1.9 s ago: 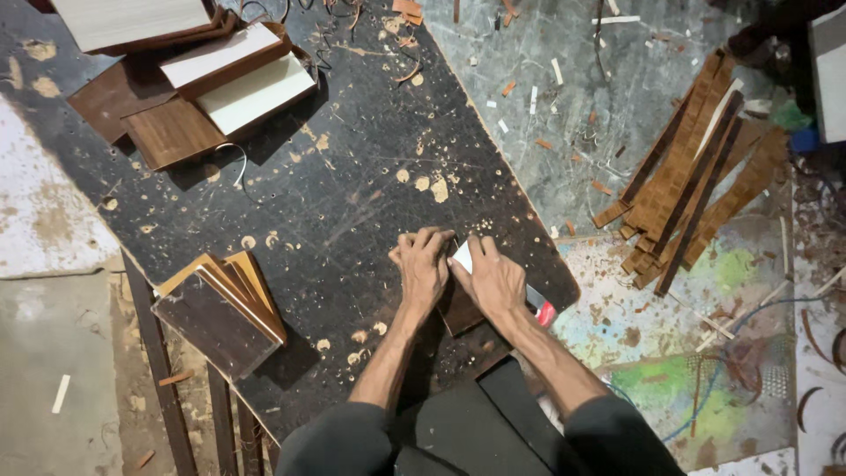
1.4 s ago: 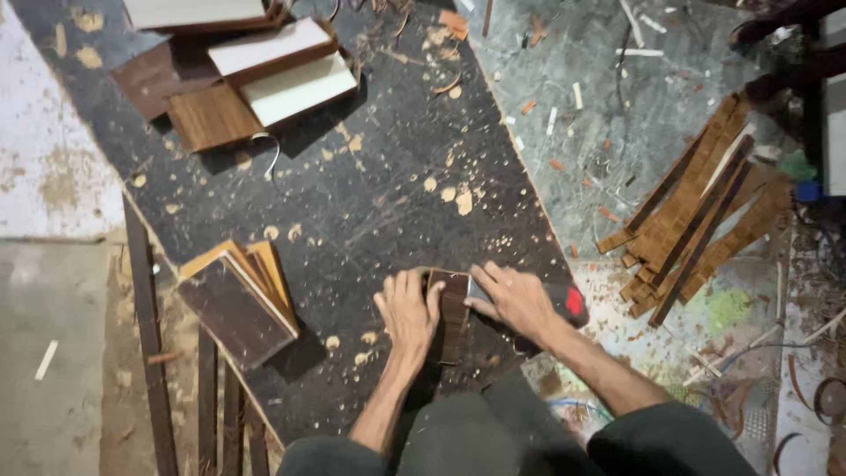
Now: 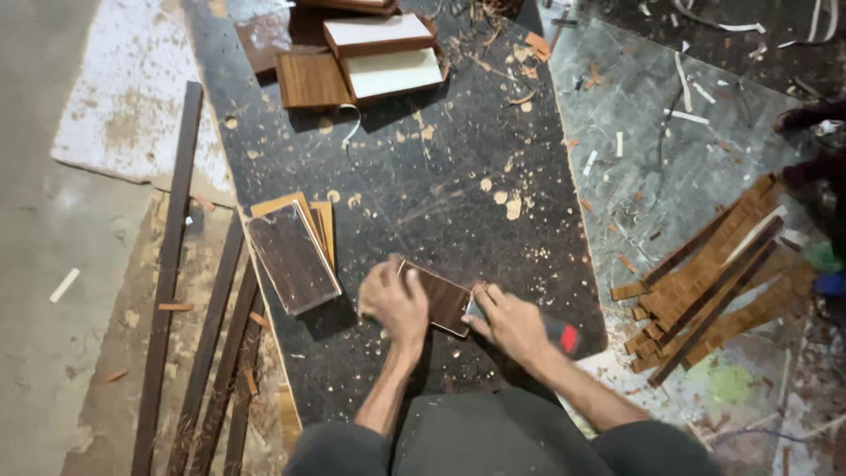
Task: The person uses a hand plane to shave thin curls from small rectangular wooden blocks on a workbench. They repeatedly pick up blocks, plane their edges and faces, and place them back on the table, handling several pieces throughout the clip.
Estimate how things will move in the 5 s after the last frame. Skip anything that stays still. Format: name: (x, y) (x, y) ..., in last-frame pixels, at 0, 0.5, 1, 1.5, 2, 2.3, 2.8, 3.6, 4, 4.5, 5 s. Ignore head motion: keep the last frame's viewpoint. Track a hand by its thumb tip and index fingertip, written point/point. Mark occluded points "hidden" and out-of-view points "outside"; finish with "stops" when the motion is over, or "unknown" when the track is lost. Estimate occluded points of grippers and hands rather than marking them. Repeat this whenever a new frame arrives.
flat metal plane blade with red end: (535, 328) (515, 286) (560, 283) (565, 217) (536, 193) (525, 247) (648, 341) (546, 298) (551, 267) (548, 293) (543, 268)
dark brown wooden block: (434, 296) (448, 293) (437, 261) (484, 232) (477, 231) (482, 229) (486, 226) (492, 286) (477, 288) (465, 272) (428, 273)
left hand: (423, 266)/(406, 248) (447, 243)/(453, 231) (459, 299)/(493, 277) (488, 259)/(475, 206) (486, 285)/(467, 236) (489, 278)/(473, 223) (519, 239)/(521, 242) (490, 241)/(499, 219) (490, 251)/(492, 234) (465, 254)/(463, 243) (470, 261)/(475, 242)
right hand: (466, 318)/(479, 286) (446, 264)/(462, 238) (553, 236)/(564, 227) (521, 237)/(525, 232) (500, 207)/(511, 203) (488, 260)/(502, 266) (694, 314)/(687, 311) (490, 272)/(509, 252) (495, 258)/(505, 230) (484, 292)/(495, 262) (476, 264)/(484, 237)

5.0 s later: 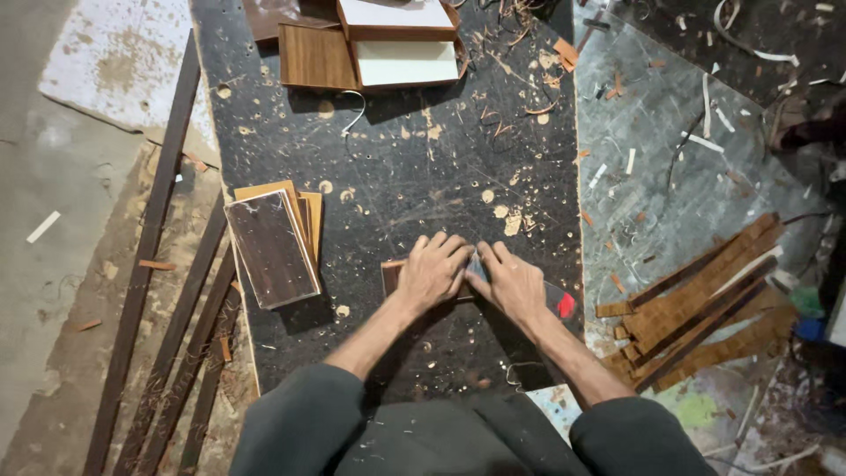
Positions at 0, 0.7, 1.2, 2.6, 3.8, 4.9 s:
flat metal plane blade with red end: (535, 288) (529, 325) (511, 292) (389, 264) hidden (515, 346)
dark brown wooden block: (416, 280) (434, 283) (444, 290) (357, 227) stops
block with dark brown and bluish-white faces: (272, 249) (272, 249) (272, 249) (266, 218) (358, 242) (338, 255)
pinkish-white block with brown edging: (395, 13) (395, 13) (395, 13) (395, 13) (395, 13) (446, 270)
left hand: (462, 269)/(470, 250) (415, 248)/(406, 233) (435, 245)/(447, 230) (306, 228)/(231, 196) (271, 217)/(229, 195) (428, 297)/(452, 276)
right hand: (468, 273)/(480, 246) (458, 315)/(471, 284) (443, 266)/(459, 242) (357, 252)/(373, 218) (352, 230)/(383, 188) (515, 339)/(508, 313)

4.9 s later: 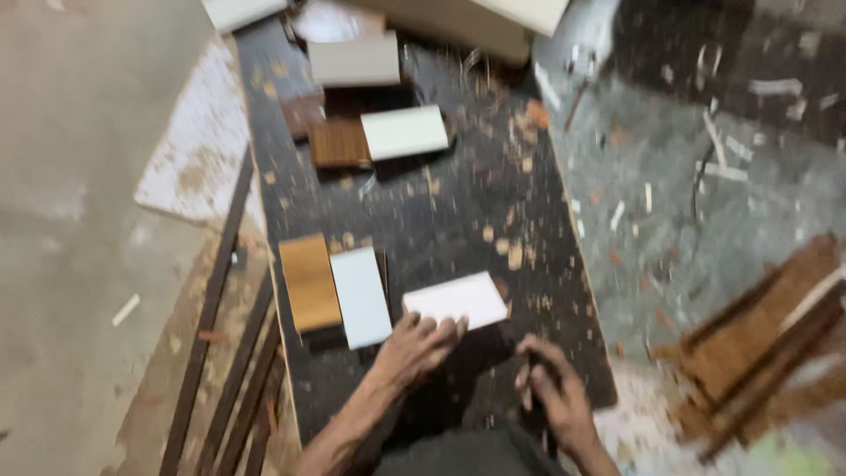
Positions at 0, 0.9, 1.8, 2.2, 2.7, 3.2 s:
flat metal plane blade with red end: (535, 377) (491, 365) (565, 368) (492, 379) (496, 365) (477, 351)
pinkish-white block with brown edging: (456, 304) (452, 376) (445, 380) stops
left hand: (444, 332)/(462, 309) (450, 376)/(442, 368) (445, 368)/(441, 351) (448, 371)/(439, 366) stops
right hand: (534, 369)/(525, 345) (507, 383)/(502, 366) (579, 379)/(583, 372) (507, 394)/(511, 391) (502, 366)/(515, 363) (485, 345)/(485, 342)

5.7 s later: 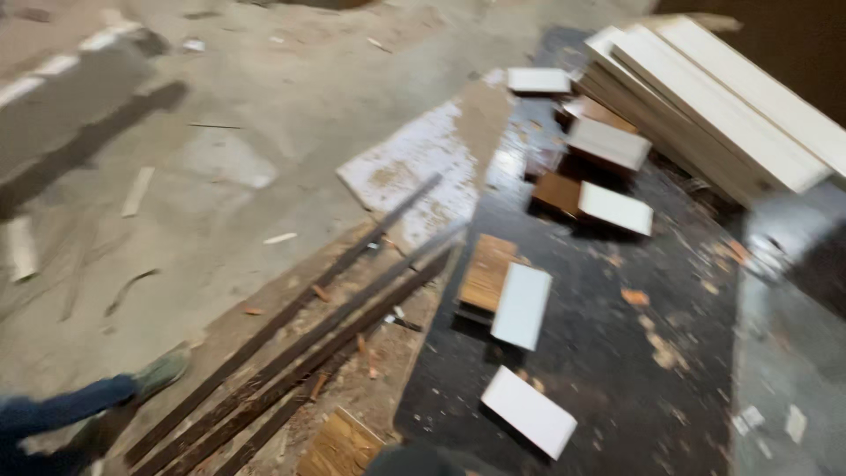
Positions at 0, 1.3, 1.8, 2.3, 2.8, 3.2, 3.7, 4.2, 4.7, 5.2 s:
flat metal plane blade with red end: hidden (763, 461) (751, 470) (741, 467) outside (679, 420) (662, 442) (685, 395) (635, 384) outside
pinkish-white block with brown edging: (529, 411) outside outside outside (594, 374) (600, 366) (582, 368) (590, 368) (594, 362) (602, 377)
right hand: (759, 431)/(804, 418) (754, 441)/(749, 444) (757, 454)/(754, 459) (733, 448)/(734, 454) outside (652, 411)/(701, 399) (654, 407)/(671, 410) (638, 392)/(640, 396) (608, 373)/(614, 378) outside

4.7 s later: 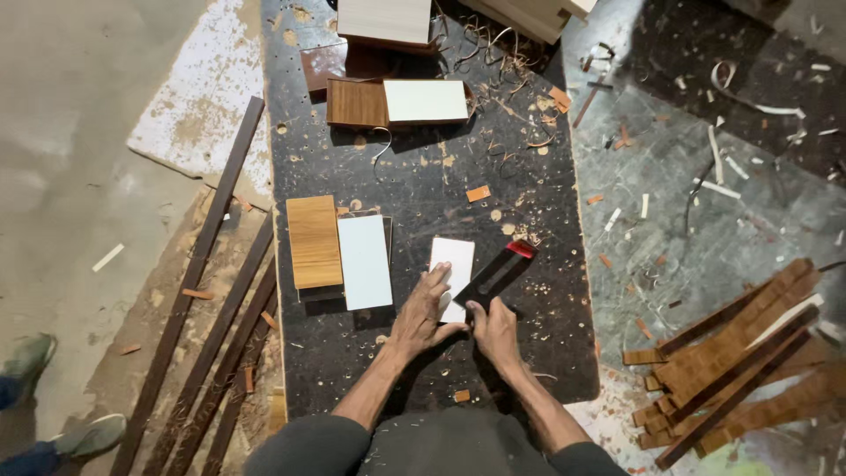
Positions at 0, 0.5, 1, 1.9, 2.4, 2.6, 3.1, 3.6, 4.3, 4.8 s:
flat metal plane blade with red end: (494, 275) (565, 345) (533, 385) (538, 333) (518, 297) (529, 330) (510, 315) (526, 403) (531, 325) (522, 271)
pinkish-white block with brown edging: (449, 278) (458, 285) (469, 314) (454, 340) (456, 326) (454, 339) (438, 332) (462, 326) stops
left hand: (471, 328)/(453, 275) (480, 274)/(475, 237) (473, 265)/(474, 257) (454, 293)/(447, 276) (455, 292)/(457, 277) (463, 313)/(471, 294) (436, 311)/(436, 293) (463, 286)/(466, 266) (463, 274)/(472, 256) (470, 291)/(455, 249)
right hand: (468, 277)/(476, 277) (590, 351)/(594, 342) (478, 358)/(512, 322) (460, 326)/(479, 290) (448, 305)/(467, 274) (453, 325)/(465, 288) (449, 343)/(448, 306) (467, 363)/(486, 343) (465, 304)/(484, 278) (469, 261)/(481, 234)

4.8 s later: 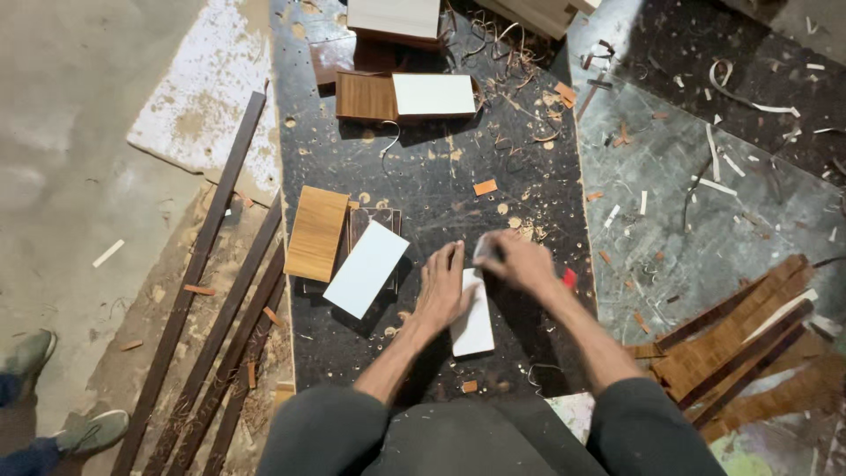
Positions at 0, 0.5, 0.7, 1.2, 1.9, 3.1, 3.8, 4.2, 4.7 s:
flat metal plane blade with red end: (529, 264) (612, 232) (547, 279) (598, 265) (515, 292) (530, 322) (544, 306) (527, 332) (529, 286)
pinkish-white block with brown edging: (469, 313) (475, 272) (472, 272) (472, 270) (474, 270) (470, 323) (459, 327) (439, 304) (436, 313)
left hand: (477, 285)/(463, 243) (474, 316)/(484, 292) (500, 335)/(487, 292) (477, 353)/(470, 302) (478, 326)/(473, 270) (467, 285)/(478, 269) (452, 287)/(445, 269) (458, 281)/(464, 265) (465, 302)/(463, 290)
right hand: (476, 255)/(488, 228) (567, 252)/(567, 247) (522, 308)/(524, 296) (563, 287)/(564, 286) (488, 301)/(496, 313) (471, 296)/(488, 273) (475, 315)/(482, 284) (465, 302)/(483, 283) (467, 305)/(468, 280)

